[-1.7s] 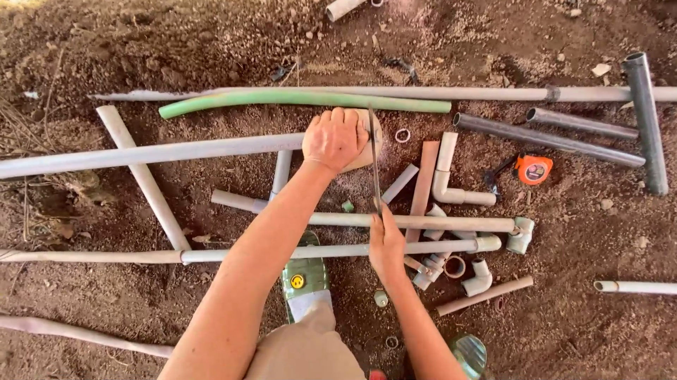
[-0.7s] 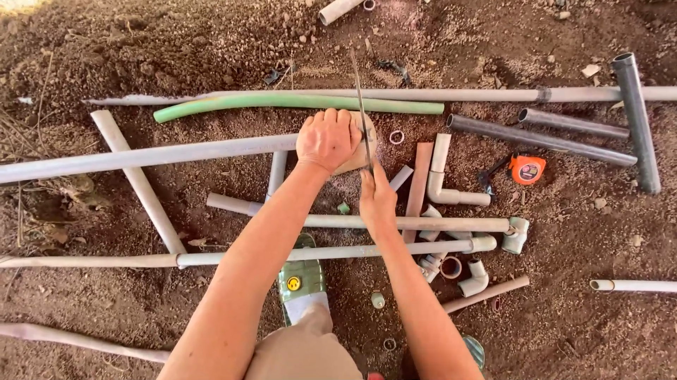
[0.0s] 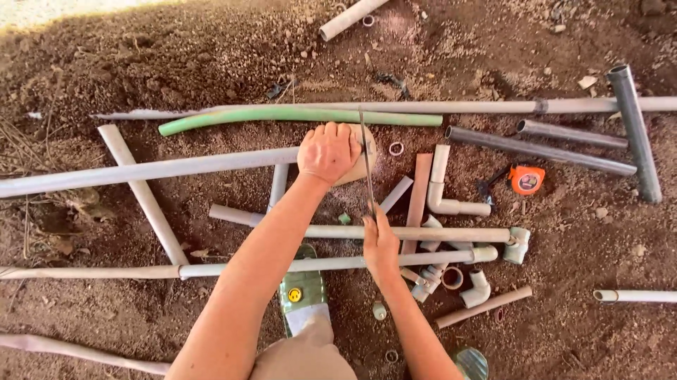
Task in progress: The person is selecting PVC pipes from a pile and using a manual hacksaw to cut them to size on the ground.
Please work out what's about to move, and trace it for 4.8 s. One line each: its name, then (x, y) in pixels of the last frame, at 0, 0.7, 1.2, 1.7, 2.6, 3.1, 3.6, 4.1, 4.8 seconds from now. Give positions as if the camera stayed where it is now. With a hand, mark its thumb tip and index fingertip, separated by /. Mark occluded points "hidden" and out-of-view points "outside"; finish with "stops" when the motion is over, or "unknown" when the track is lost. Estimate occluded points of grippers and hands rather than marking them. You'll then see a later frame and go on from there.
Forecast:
thin metal saw blade with dark handle: (367, 161) (365, 133) (363, 119) (362, 121) (369, 176) (368, 177) (366, 176) (369, 178) (360, 124)
left hand: (354, 135)/(346, 135) (355, 133)/(344, 136) (355, 132)/(345, 135) (317, 157)/(309, 155) (314, 143)/(312, 147) stops
right hand: (367, 216)/(373, 200) (364, 197)/(371, 181) (365, 180)/(369, 162) (366, 180)/(371, 168) (380, 230)/(376, 215) (373, 227)/(372, 212) (371, 233)/(375, 219) (373, 234)/(377, 219) (369, 190)/(372, 175)

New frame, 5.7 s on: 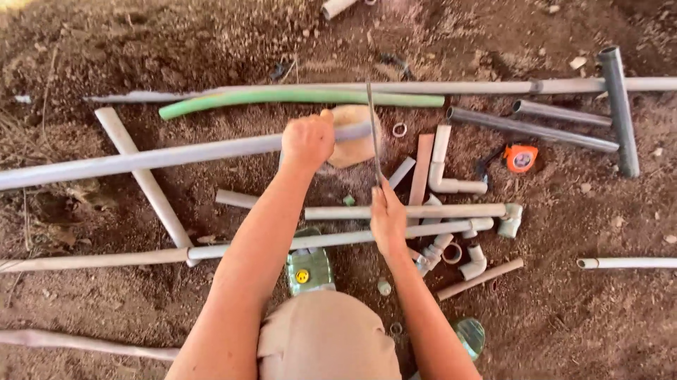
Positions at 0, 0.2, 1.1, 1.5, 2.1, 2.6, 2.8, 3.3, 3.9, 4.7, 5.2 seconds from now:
thin metal saw blade with dark handle: (374, 134) (371, 126) (368, 109) (370, 117) (369, 119) (369, 118) (375, 157) (375, 159) (369, 120) (373, 157) (375, 161)
right hand: (378, 193)/(381, 179) (377, 186)/(379, 171) (372, 173)/(377, 160) (374, 179)/(378, 165) (374, 178)/(379, 164) (373, 179)/(379, 166) (377, 205)/(382, 191) (376, 212)/(383, 195) (371, 176)/(379, 163) (372, 207)/(379, 193) (372, 215)/(381, 199)

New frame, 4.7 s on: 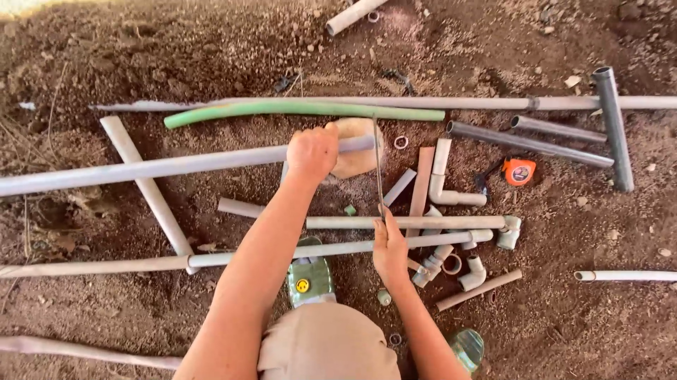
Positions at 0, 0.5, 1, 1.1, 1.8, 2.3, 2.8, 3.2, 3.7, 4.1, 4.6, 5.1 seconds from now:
thin metal saw blade with dark handle: (379, 168) (380, 172) (379, 174) (379, 157) (373, 115) (379, 170) (375, 120) (374, 118) (378, 145) (381, 168) stops
right hand: (377, 218)/(384, 204) (378, 225)/(386, 210) (379, 223)/(385, 208) (378, 211)/(382, 196) (374, 169)/(383, 156) (377, 220)/(383, 205) (375, 176)/(382, 166) (384, 177)/(383, 163) (390, 199)/(383, 187) (390, 217)/(385, 203) stops

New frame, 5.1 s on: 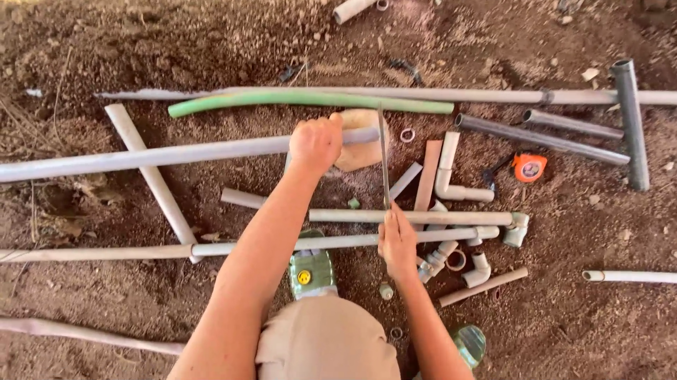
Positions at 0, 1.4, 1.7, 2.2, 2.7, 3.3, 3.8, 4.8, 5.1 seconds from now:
thin metal saw blade with dark handle: (384, 158) (382, 165) (378, 121) (380, 153) (379, 137) (382, 168) (382, 165) (589, 299) hidden
right hand: (391, 213)/(384, 199) (386, 221)/(386, 207) (386, 186)/(386, 172) (383, 211)/(383, 195) (386, 197)/(384, 183) (384, 224)/(385, 208) (384, 222)/(385, 206) (546, 223)/(496, 294) unknown

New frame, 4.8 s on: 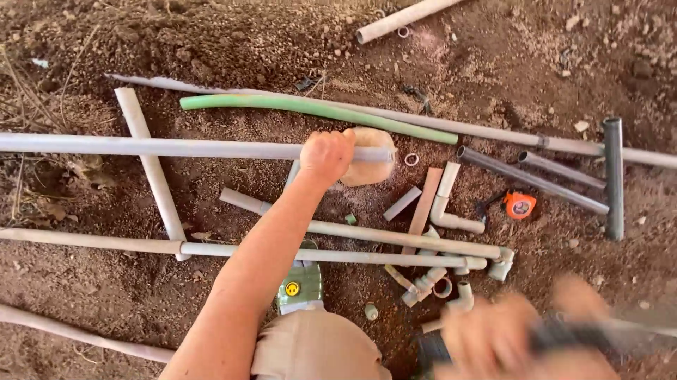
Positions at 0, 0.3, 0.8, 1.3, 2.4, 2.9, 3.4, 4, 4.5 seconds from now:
thin metal saw blade with dark handle: (603, 335) hidden hidden hidden (388, 182) (388, 177) stops

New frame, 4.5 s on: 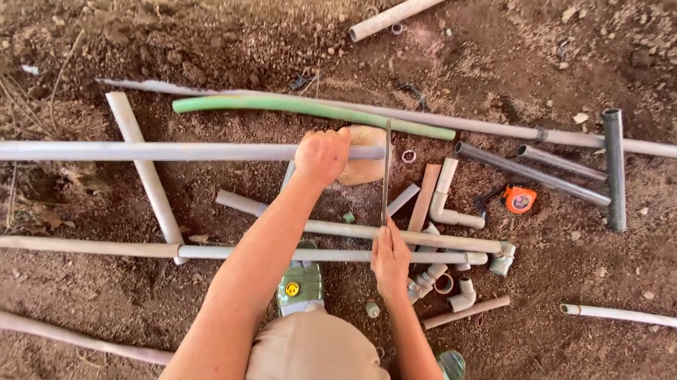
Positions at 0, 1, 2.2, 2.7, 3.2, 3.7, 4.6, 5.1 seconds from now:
thin metal saw blade with dark handle: (386, 174) (387, 171) (387, 144) stops
right hand: (386, 228)/(384, 213) (386, 222)/(387, 207) (388, 203)/(389, 189) stops

